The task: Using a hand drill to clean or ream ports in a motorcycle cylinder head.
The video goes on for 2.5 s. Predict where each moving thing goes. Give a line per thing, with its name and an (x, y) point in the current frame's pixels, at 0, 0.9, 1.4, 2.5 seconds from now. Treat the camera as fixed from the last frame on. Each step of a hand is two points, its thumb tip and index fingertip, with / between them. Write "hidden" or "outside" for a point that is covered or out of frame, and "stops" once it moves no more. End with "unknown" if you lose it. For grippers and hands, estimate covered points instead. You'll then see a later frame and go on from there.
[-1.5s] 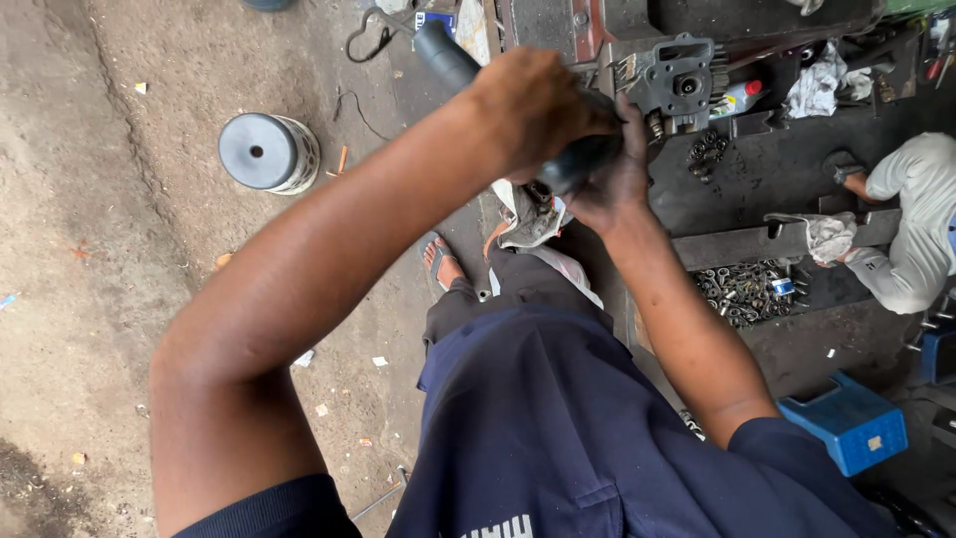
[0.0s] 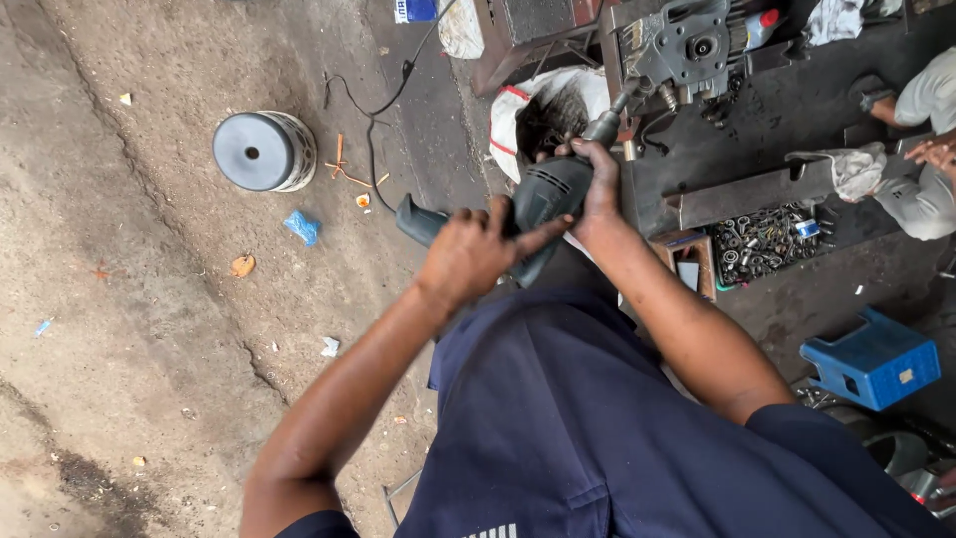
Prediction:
dark green corded hand drill: (544, 202) (552, 228) (500, 214) outside
left hand: (512, 237)/(575, 219) (500, 275)/(569, 243) (491, 301)/(493, 224) outside
right hand: (579, 142)/(571, 140) (608, 139)/(579, 155) (513, 102)/(510, 120) (657, 167)/(641, 176)

